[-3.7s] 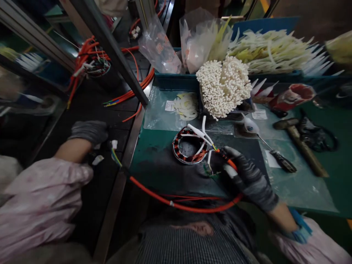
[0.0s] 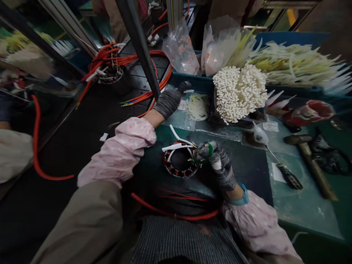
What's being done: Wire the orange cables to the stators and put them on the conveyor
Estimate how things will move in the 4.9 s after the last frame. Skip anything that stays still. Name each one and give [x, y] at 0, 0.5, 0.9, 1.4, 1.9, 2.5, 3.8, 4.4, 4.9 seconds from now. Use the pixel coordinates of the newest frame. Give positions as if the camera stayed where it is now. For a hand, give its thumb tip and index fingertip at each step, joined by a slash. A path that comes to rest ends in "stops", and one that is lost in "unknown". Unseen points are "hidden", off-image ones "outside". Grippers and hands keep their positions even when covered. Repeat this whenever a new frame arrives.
stator with white-sleeved wires and orange cable: [181, 160] [181, 160] [182, 160] [181, 160] [188, 170] [193, 174] [194, 173] [196, 172] [197, 170]
left hand: [182, 94]/[184, 87] [179, 178]/[189, 170] [182, 175]/[190, 171] [159, 163]/[165, 157] [181, 194]/[186, 159] [186, 190]/[193, 167] [187, 193]/[198, 172] [198, 191]/[199, 172] [199, 191]/[200, 170]
right hand: [209, 155]/[202, 154] [231, 139]/[211, 147] [225, 149]/[206, 157] [175, 167]/[174, 161] [183, 192]/[176, 184] [202, 191]/[193, 183] [202, 184]/[206, 164] [202, 185]/[211, 164] [203, 188]/[212, 166]

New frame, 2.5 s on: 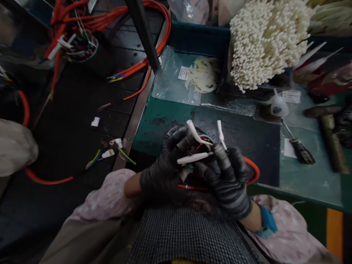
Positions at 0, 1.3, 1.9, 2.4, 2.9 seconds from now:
left hand: [190, 167]/[200, 143] [192, 171]/[206, 148] [203, 168]/[206, 149] [204, 169]/[208, 147] [203, 165]/[207, 147]
right hand: [207, 168]/[198, 161] [207, 162]/[213, 141] [207, 162]/[219, 140] stops

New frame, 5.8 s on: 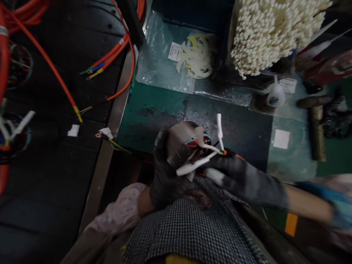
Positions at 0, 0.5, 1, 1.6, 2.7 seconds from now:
stator with white-sleeved wires and orange cable: [189, 145] [188, 144] [190, 142] [194, 141] [189, 141]
black-handled screwdriver: [234, 178] hidden hidden [288, 133] [288, 133]
left hand: [193, 163]/[192, 150] [190, 161]/[193, 148] [190, 157]/[190, 133] [194, 158]/[201, 135] [190, 158]/[189, 138]

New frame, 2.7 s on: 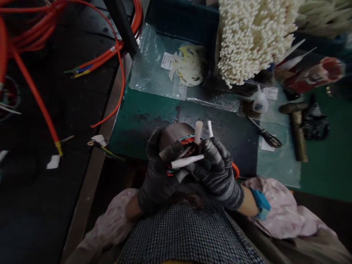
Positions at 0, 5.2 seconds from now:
left hand: [183, 163]/[181, 144] [184, 171]/[177, 158]

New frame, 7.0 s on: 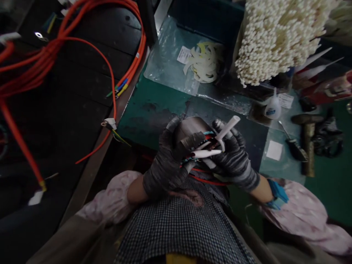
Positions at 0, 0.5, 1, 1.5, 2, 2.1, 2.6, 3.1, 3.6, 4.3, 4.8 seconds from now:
stator with white-sleeved wires and orange cable: [197, 139] [195, 136] [195, 139] [193, 133] [185, 123] [186, 122] [185, 123] [186, 123] [189, 124] [186, 122] [186, 122]
left hand: [188, 157]/[201, 134] [187, 156]/[200, 132] [187, 156]/[200, 136] [185, 150]/[193, 122] [180, 128]/[186, 103] [177, 130]/[184, 129] [174, 141]/[184, 136] [186, 140]/[186, 138] [188, 143]/[188, 138] stops
right hand: [203, 157]/[202, 140] [199, 156]/[200, 135] [196, 164]/[198, 134] [191, 151]/[188, 126] [188, 127]/[182, 126] [195, 123]/[188, 117] [238, 84]/[247, 83] [242, 145]/[248, 144] [192, 145]/[189, 138] [193, 134]/[190, 131] [191, 142]/[184, 140]

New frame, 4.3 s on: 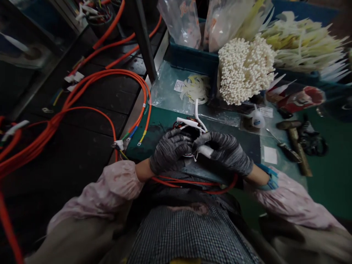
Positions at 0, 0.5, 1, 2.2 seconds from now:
left hand: [194, 156]/[193, 151] [193, 155]/[193, 151] [196, 155]/[194, 152] [177, 148]/[177, 149]
right hand: [197, 147]/[194, 145] [196, 155]/[190, 154] unknown

